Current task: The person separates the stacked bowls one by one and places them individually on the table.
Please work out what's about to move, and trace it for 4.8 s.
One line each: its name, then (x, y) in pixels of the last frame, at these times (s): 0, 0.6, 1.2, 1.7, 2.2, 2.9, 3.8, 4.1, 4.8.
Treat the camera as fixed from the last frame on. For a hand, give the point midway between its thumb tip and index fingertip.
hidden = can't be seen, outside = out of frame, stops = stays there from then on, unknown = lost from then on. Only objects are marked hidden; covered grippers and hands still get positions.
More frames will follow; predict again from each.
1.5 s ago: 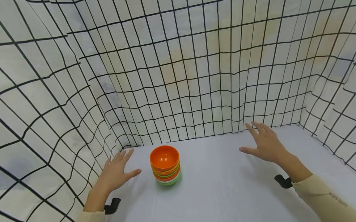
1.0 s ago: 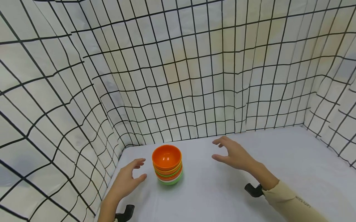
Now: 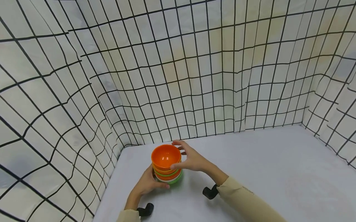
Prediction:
dark orange bowl: (166, 157) (167, 156) (167, 156) (168, 152) (179, 144) (217, 143) (247, 139) (251, 140) (255, 142)
right hand: (165, 152) (163, 151) (163, 151) (164, 148) (176, 141) (210, 143) (241, 138) (245, 138) (249, 140)

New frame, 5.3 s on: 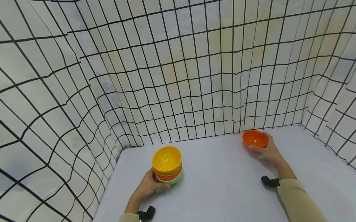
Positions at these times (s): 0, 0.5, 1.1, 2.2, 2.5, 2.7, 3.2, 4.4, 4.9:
right hand: (249, 138) (250, 135) (251, 134) (252, 134) (253, 135) (254, 132) (228, 127) (167, 157) (164, 156)

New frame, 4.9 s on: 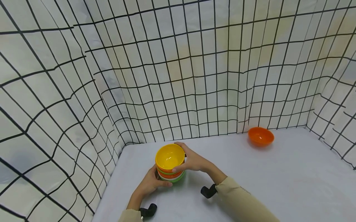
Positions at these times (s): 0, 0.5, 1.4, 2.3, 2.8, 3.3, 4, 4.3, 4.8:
yellow bowl: (170, 157) (170, 157) (178, 148) (207, 139) (218, 137) (224, 139) (229, 141) stops
right hand: (167, 154) (166, 155) (173, 146) (201, 138) (212, 136) (219, 138) (223, 141) stops

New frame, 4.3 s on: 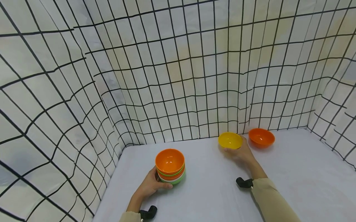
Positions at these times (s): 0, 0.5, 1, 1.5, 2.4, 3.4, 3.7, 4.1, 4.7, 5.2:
right hand: (224, 142) (225, 141) (226, 141) (226, 141) (228, 137) (198, 137) (184, 149) (175, 161) (169, 161) (168, 160)

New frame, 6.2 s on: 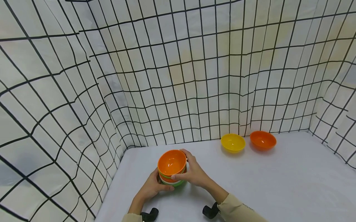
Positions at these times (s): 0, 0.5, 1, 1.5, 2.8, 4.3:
light orange bowl: (172, 162) (174, 160) (177, 154) (185, 147) (201, 148) (204, 147)
right hand: (169, 161) (170, 158) (174, 153) (182, 146) (196, 148) (200, 148)

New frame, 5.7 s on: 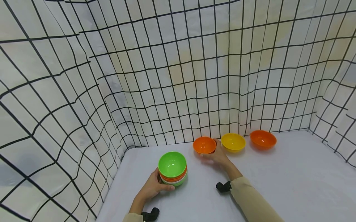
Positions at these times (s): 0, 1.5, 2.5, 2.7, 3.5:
right hand: (201, 146) (191, 149) (169, 164) stops

